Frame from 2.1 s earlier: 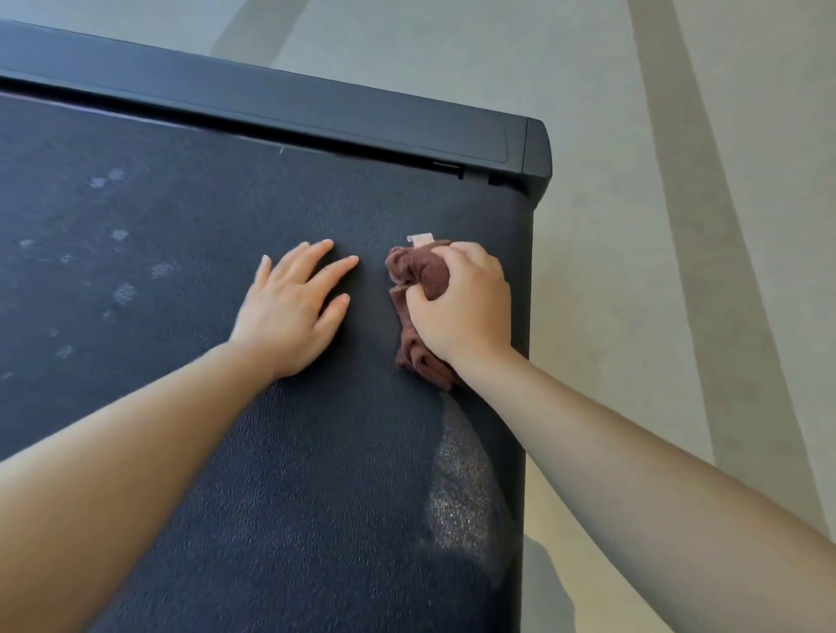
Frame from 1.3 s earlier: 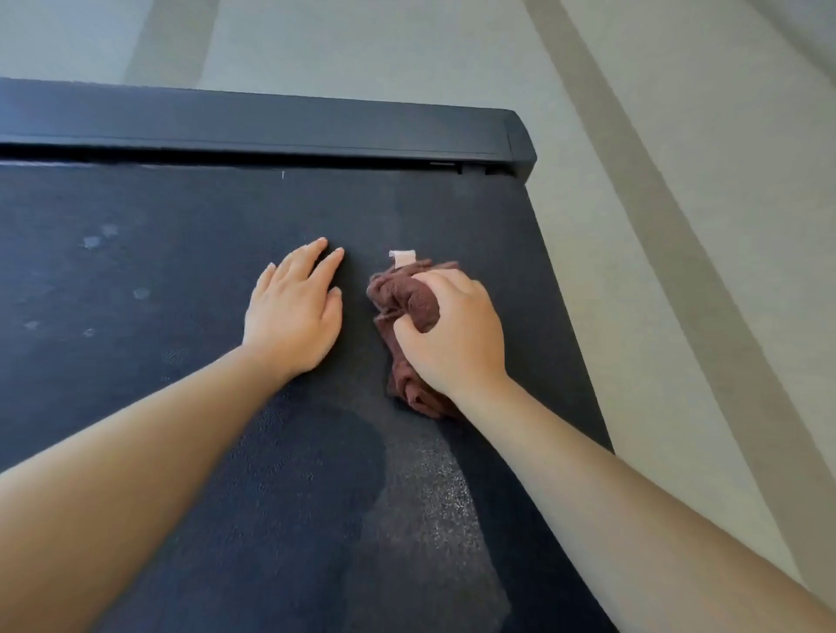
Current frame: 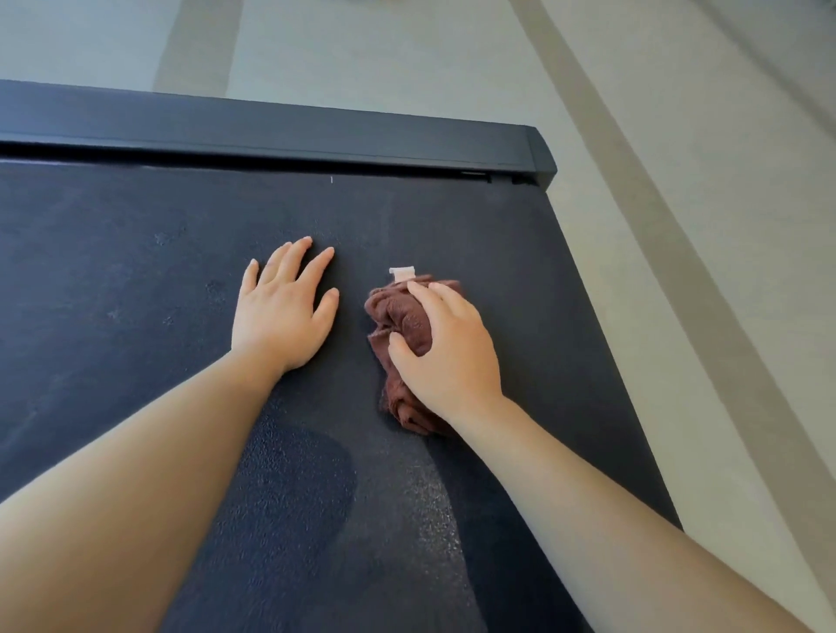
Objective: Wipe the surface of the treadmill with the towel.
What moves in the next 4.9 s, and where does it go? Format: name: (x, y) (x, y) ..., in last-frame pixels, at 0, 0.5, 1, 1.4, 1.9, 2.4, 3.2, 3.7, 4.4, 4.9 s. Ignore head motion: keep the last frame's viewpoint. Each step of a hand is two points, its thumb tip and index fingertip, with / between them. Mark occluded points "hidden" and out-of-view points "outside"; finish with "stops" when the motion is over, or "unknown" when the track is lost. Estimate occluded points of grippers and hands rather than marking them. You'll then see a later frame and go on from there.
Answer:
brown towel with white tag: (414, 350) (400, 306) (389, 222) (345, 317) (329, 218) (261, 430) (286, 207) (237, 357) outside outside
left hand: (331, 286)/(325, 244) (325, 284)/(326, 247) (323, 283)/(320, 243) (230, 304)/(236, 259) (229, 301)/(238, 258) (191, 309)/(214, 267) (187, 304)/(188, 253) (172, 318)/(174, 270) (50, 631)/(84, 487) (46, 618)/(76, 488)
right hand: (392, 328)/(408, 283) (382, 300)/(396, 253) (371, 224)/(381, 186) (312, 319)/(330, 268) (304, 215)/(315, 180) (231, 444)/(249, 380) (257, 191)/(278, 157) (203, 361)/(221, 302) outside/(177, 566) outside/(120, 621)

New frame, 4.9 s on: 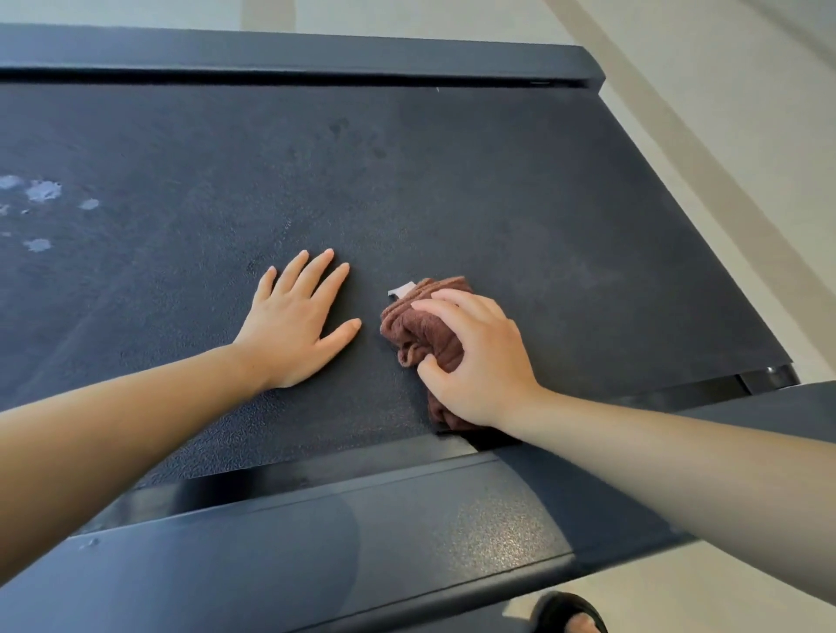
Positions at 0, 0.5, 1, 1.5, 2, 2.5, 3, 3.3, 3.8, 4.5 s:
brown towel with white tag: (439, 350) (379, 276) (373, 251) (367, 125) (356, 166) (344, 210) (324, 110) (324, 169) (301, 176) (277, 164)
left hand: (357, 319)/(345, 261) (303, 310)/(299, 260) (294, 247)/(289, 207) (318, 156)/(311, 126) (314, 157)/(307, 128) (270, 208)/(281, 177) (267, 180)/(274, 148) (267, 183)/(272, 152) (200, 170)/(204, 146) (201, 171)/(200, 142)
right hand: (424, 354)/(413, 305) (359, 278)/(362, 232) (349, 238)/(354, 199) (348, 102)/(361, 83) (335, 149)/(346, 119) (321, 198)/(324, 164) (303, 89)/(316, 72) (305, 159)/(310, 128) (280, 158)/(283, 126) (258, 159)/(268, 128)

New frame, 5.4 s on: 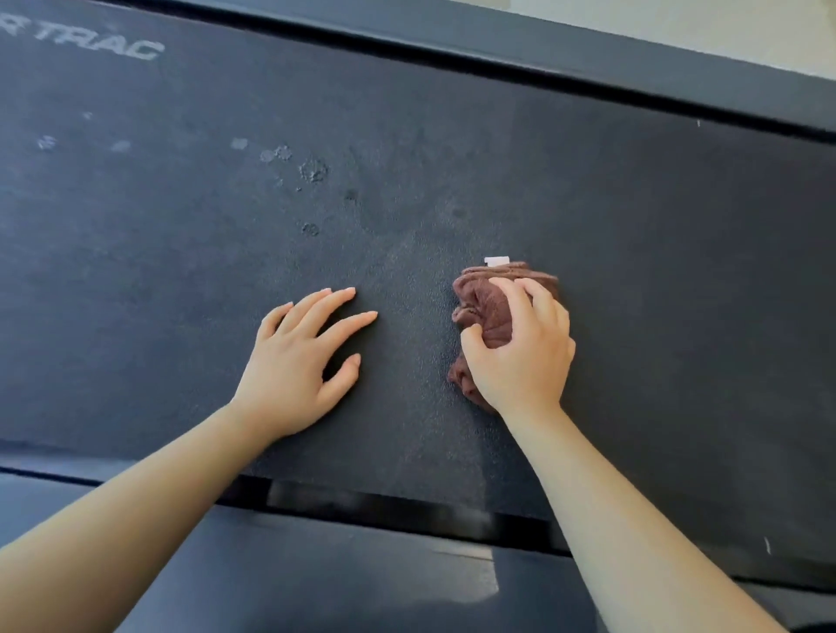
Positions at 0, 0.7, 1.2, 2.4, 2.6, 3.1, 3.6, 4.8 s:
brown towel with white tag: (496, 333) (458, 384) (451, 327) (458, 199) (460, 289) (458, 229) (454, 228) (384, 165)
left hand: (352, 354)/(367, 318) (351, 357)/(365, 321) (355, 333)/(370, 293) (381, 185)/(390, 156) (378, 182)/(387, 153) (309, 339)/(325, 289) (277, 217)/(296, 179) (275, 215)/(295, 179)
right hand: (470, 324)/(491, 286) (433, 390)/(452, 341) (427, 329)/(445, 285) (438, 191)/(450, 155) (437, 287)/(453, 249) (437, 217)/(458, 185) (438, 220)/(462, 185) (365, 141)/(392, 118)

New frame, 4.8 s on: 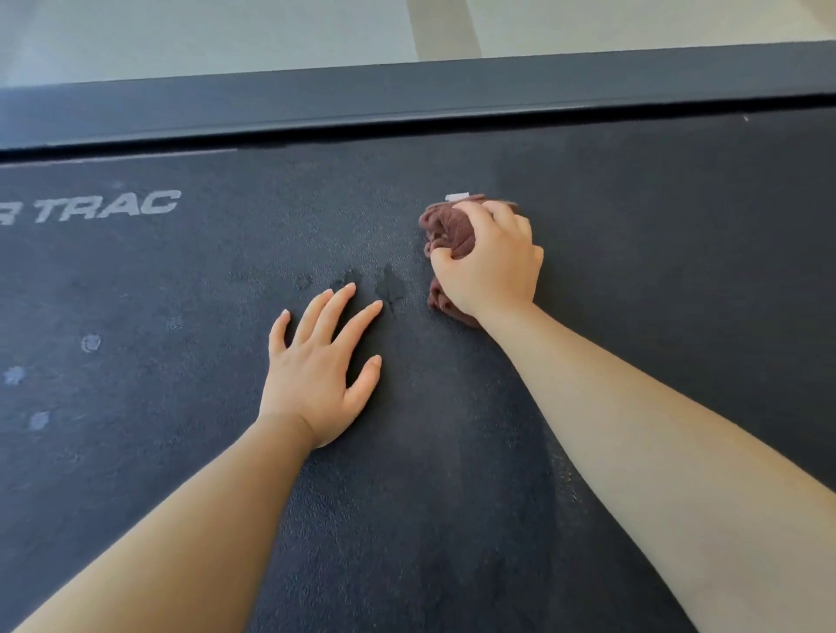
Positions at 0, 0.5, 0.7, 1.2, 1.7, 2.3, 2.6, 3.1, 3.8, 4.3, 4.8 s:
brown towel with white tag: (461, 258) (449, 196) (443, 306) (421, 318) (394, 191) (398, 359) (397, 340) (413, 616) (306, 531) (327, 256) (328, 233)
left hand: (374, 354)/(374, 302) (374, 354)/(374, 302) (375, 352)/(373, 301) (324, 311)/(315, 266) (323, 310)/(316, 267) (322, 337)/(308, 291) (328, 402)/(307, 344) (302, 504)/(302, 408) (219, 472)/(231, 404) (268, 276)/(263, 230) (267, 275)/(264, 229)
right hand: (438, 241)/(455, 207) (428, 184)/(442, 150) (418, 306)/(432, 258) (392, 307)/(409, 265) (370, 177)/(384, 143) (369, 353)/(378, 302) (371, 337)/(378, 282) outside/(389, 548) (275, 536)/(283, 464) (301, 239)/(311, 198) (300, 218)/(317, 174)

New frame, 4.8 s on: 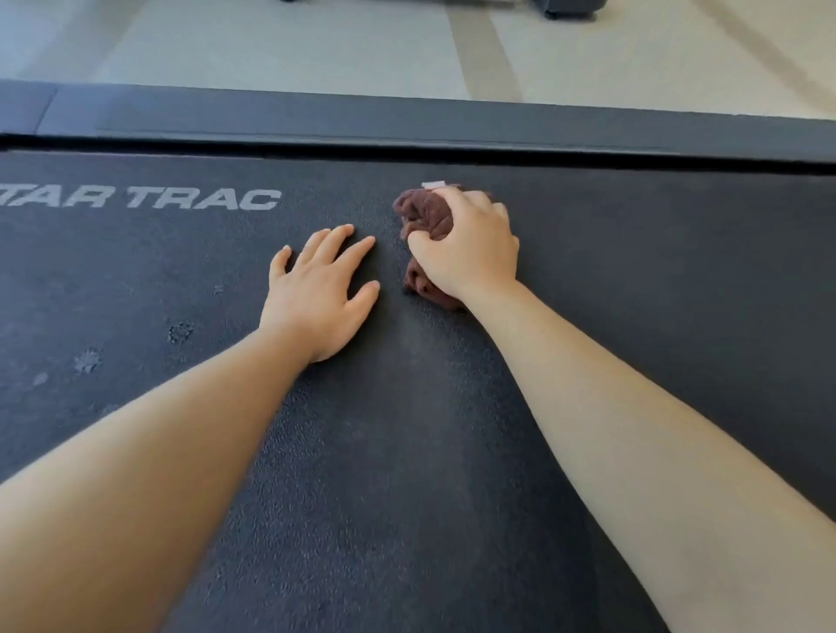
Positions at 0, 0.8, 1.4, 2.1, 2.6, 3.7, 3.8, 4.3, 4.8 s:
brown towel with white tag: (436, 244) (364, 556) (352, 568) (366, 226) (357, 251) (268, 323) (260, 306) (246, 342) (247, 243)
left hand: (372, 281)/(369, 235) (231, 563)/(253, 483) (224, 575)/(245, 473) (276, 288)/(269, 235) (277, 288)/(272, 236) (106, 332)/(134, 280) (104, 334)/(134, 280) (112, 327)/(139, 272) (135, 294)/(145, 242)
right hand: (415, 225)/(432, 185) (326, 548)/(341, 469) (309, 565)/(323, 481) (344, 200)/(366, 172) (338, 230)/(363, 197) (232, 307)/(261, 258) (225, 291)/(253, 244) (210, 303)/(240, 266) (220, 218)/(231, 193)

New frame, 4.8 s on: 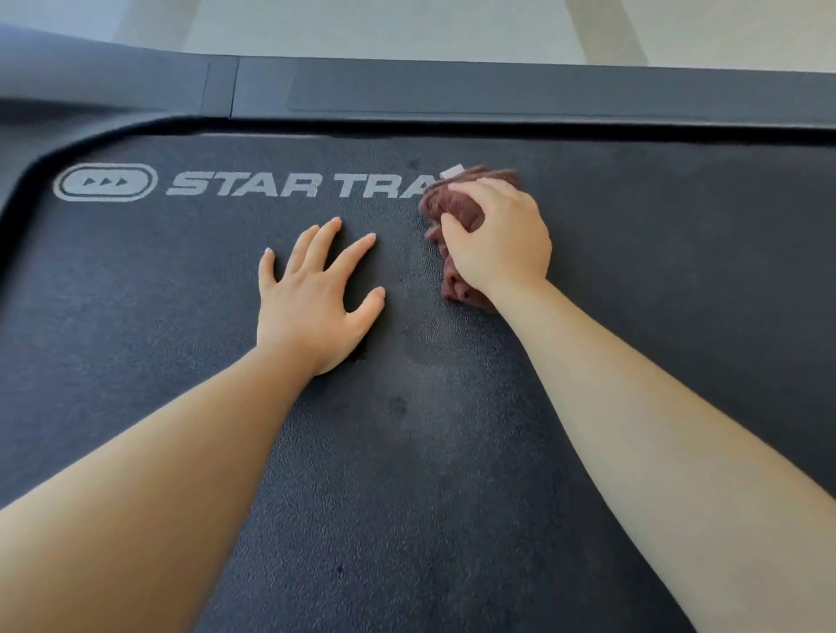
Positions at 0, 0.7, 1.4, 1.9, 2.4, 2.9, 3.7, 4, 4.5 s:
brown towel with white tag: (465, 235) (466, 178) (424, 367) (378, 263) (378, 188) (381, 317) outside outside (300, 352)
left hand: (380, 288)/(370, 234) (380, 289)/(370, 234) (286, 312)/(299, 266) (287, 312)/(290, 260) (284, 314)/(281, 258) (288, 306)/(280, 254) (234, 614)/(241, 521) outside/(202, 542) (205, 324)/(198, 274)
right hand: (447, 211)/(448, 183) (457, 149)/(455, 134) (403, 338)/(401, 301) (359, 236)/(356, 213) (363, 153)/(362, 137) (353, 295)/(350, 260) outside outside/(280, 586) (277, 311)/(277, 279)

